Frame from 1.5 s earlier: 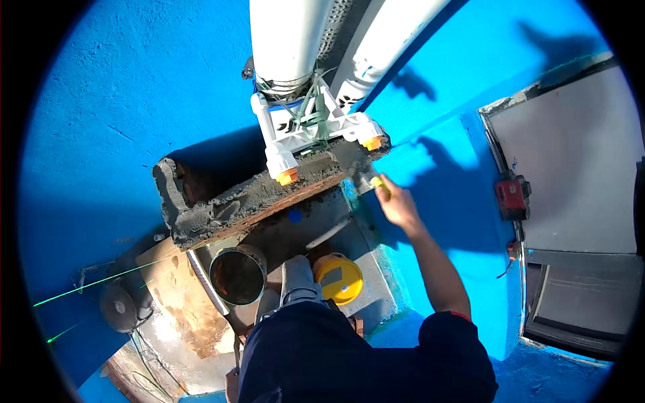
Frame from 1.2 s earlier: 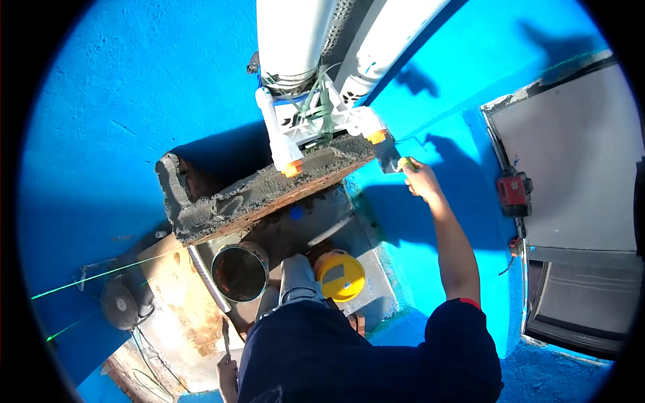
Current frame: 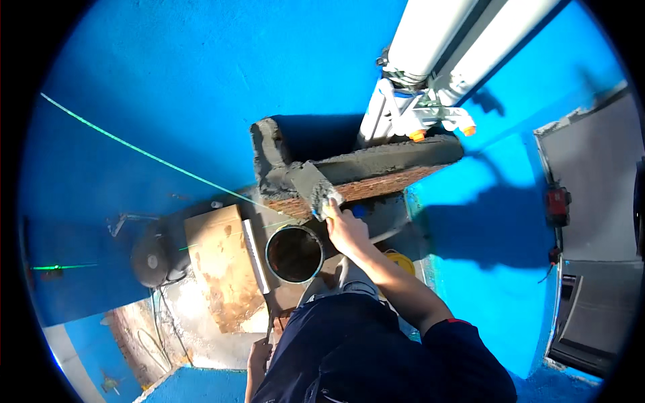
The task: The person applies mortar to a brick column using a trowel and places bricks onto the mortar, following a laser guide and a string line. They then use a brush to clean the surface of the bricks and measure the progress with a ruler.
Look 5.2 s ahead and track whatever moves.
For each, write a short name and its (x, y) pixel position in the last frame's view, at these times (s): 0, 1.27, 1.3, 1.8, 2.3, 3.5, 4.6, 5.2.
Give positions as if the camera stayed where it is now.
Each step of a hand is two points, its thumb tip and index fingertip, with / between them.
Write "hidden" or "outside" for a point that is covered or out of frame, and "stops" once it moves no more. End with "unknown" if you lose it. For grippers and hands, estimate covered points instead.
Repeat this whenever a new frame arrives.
yellow-handled trowel: (319, 193) (434, 180) (432, 179) (374, 192) (306, 214) (293, 132) (294, 181) (246, 127)
long metal bricklaying knife: (269, 327) (259, 315) (259, 317) (264, 332) (257, 351) (248, 289) (255, 218) (252, 235)
left hand: (271, 347)/(272, 345) (265, 331)/(264, 331) (265, 333)/(264, 333) (264, 355)/(262, 355) (261, 371)/(261, 372) (262, 307)/(263, 307) (258, 233)/(259, 232) (266, 255)/(265, 250)
right hand: (328, 221)/(332, 200) (413, 193)/(420, 192) (411, 193)/(418, 193) (351, 214)/(360, 210) (285, 237)/(293, 232) (302, 164)/(311, 154) (307, 179)/(326, 180) (268, 122)/(268, 122)

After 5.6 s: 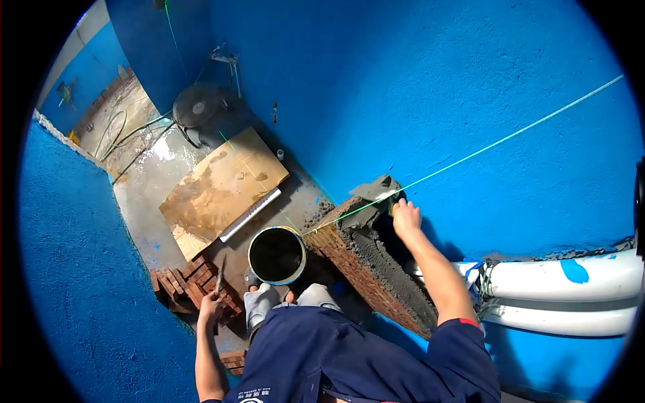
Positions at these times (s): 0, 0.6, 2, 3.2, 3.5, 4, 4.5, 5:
yellow-handled trowel: (383, 193) (396, 191) (361, 248) (377, 254) (369, 260) (330, 275) (286, 257) (286, 257)
long metal bricklaying knife: (220, 279) (215, 328) (203, 304) (216, 316) (217, 310) (218, 319) (217, 312) (276, 294)
left hand: (222, 298)/(222, 298) (221, 342)/(219, 342) (202, 320)/(203, 320) (218, 332)/(219, 331) (218, 327)/(219, 327) (222, 331)/(221, 333) (225, 316)/(228, 314) (246, 317)/(247, 321)
right hand: (398, 212)/(399, 211) (411, 204)/(413, 202) (373, 266)/(373, 273) (398, 269)/(397, 279) (386, 275)/(387, 284) (340, 294)/(341, 294) (265, 311)/(268, 315) (286, 314)/(295, 316)

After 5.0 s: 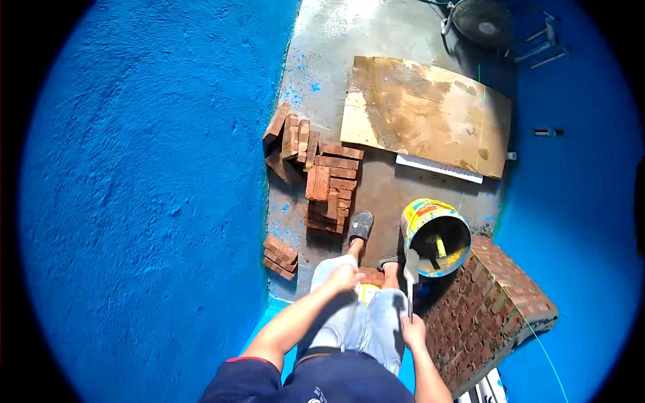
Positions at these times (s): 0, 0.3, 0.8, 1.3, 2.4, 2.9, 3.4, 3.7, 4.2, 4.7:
long metal bricklaying knife: (411, 284) (399, 309) (392, 310) (388, 303) (444, 335) (432, 354) (436, 369) (478, 385) (491, 386) (504, 386)
red clay brick: (342, 152) (342, 152) (345, 152) (356, 164) (475, 338) (497, 374) (494, 383) (506, 382) outside (505, 389)
left hand: (363, 277)/(357, 277) (320, 213)/(320, 208) (325, 151)/(332, 145) (333, 166)/(337, 165) (472, 332)/(482, 321) (519, 361)/(512, 369) (514, 373)/(506, 374) (493, 395)/(523, 363) outside/(527, 391) outside/(501, 401)
right hand: (404, 314)/(404, 318) (392, 332)/(396, 337) (382, 327)/(384, 330) (382, 329)/(384, 334) (414, 362)/(408, 366) (405, 374)/(402, 375) (405, 390)/(401, 389) (445, 399)/(445, 396) (473, 388)/(466, 380) (473, 402)/(476, 388)

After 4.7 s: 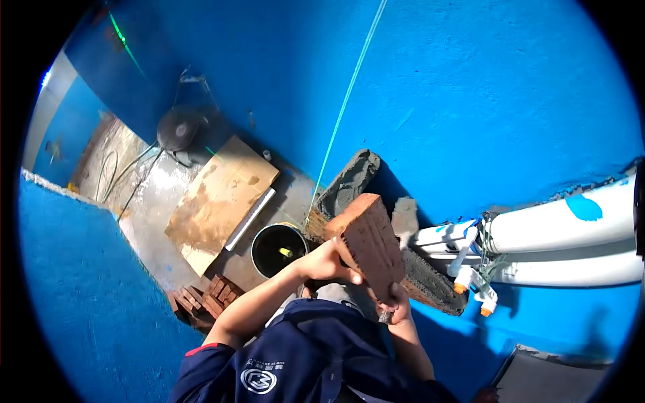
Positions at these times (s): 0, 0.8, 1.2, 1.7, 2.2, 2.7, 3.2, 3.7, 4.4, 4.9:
long metal bricklaying knife: (403, 238) (415, 248) (420, 267) (418, 264) (416, 257) (417, 216) (374, 209) (386, 207) (381, 213) (376, 213)
red clay brick: (370, 247) (367, 256) (361, 216) (357, 214) (358, 215) (347, 215) (346, 213) (352, 210) (350, 211) (353, 218)
left hand: (358, 284)/(369, 259) (363, 275)/(390, 247) (360, 235)/(382, 211) (359, 230)/(375, 205) (359, 232)/(374, 208) (325, 243)/(328, 236) (357, 223)/(347, 205) (359, 224)/(353, 210) (360, 223)/(354, 207) (347, 224)/(346, 209)
right hand: (395, 285)/(380, 276) (405, 284)/(398, 286) (409, 307)/(406, 316) (413, 304)/(411, 314) (413, 294)/(410, 306) (414, 262)/(409, 269) (392, 243)/(390, 250) (399, 238)/(395, 246) (395, 243)/(396, 257) (391, 245)/(388, 253)

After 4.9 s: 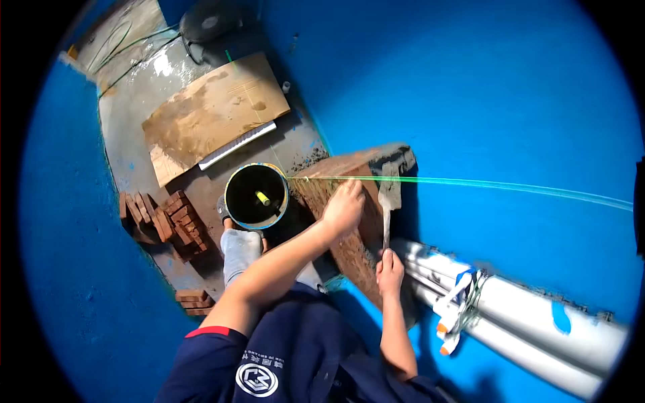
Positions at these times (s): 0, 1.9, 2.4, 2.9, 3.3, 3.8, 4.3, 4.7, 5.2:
long metal bricklaying knife: (387, 212) (379, 206) (378, 202) (392, 217) (305, 225) (306, 180) (322, 169) (344, 153) (300, 238)
left hand: (356, 210)/(361, 194) (351, 220)/(358, 197) (352, 217)/(360, 196) (337, 229)/(349, 212) (191, 230)/(189, 222) (175, 216)/(174, 214) (170, 210)/(170, 211) (165, 209)/(166, 212) (175, 196)/(173, 199)
right hand: (388, 251)/(379, 256) (385, 233)/(383, 239) (383, 233)/(380, 241) (391, 263)/(382, 276) (309, 277)/(302, 294) (291, 197)/(279, 205) (304, 174)/(291, 182) (320, 158)/(301, 170) (277, 284)/(282, 299)

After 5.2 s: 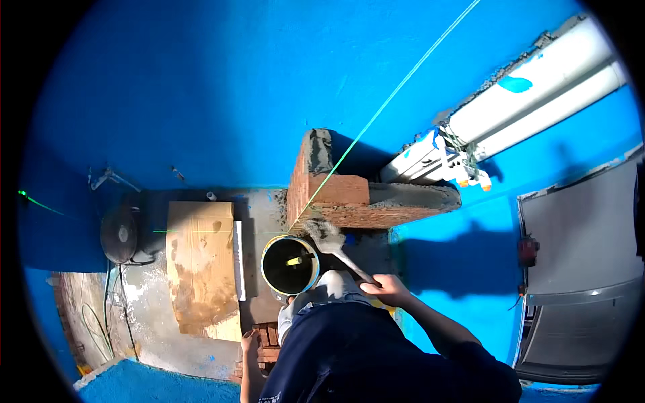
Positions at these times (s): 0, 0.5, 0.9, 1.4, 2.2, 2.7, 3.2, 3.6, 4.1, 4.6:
long metal bricklaying knife: (339, 252) (388, 203) (380, 222) (365, 220) (342, 220) (374, 214) (401, 195) (414, 214) (386, 215) (392, 211)
left hand: (257, 331)/(258, 333) (259, 314)/(262, 319) (285, 325)/(287, 327) (311, 342)/(312, 342) (305, 349)/(306, 349) (302, 345)/(306, 347) (296, 330)/(298, 330) (317, 350)/(318, 350) (305, 339)/(307, 339) (322, 347)/(323, 349)
right hand: (363, 286)/(376, 289) (393, 234)/(395, 251) (406, 241)/(410, 245) (392, 222)/(402, 220) (367, 227)/(380, 225) (398, 233)/(404, 240) (415, 223)/(415, 240) (420, 232)/(422, 242) (391, 234)/(394, 245) (399, 234)/(409, 245)

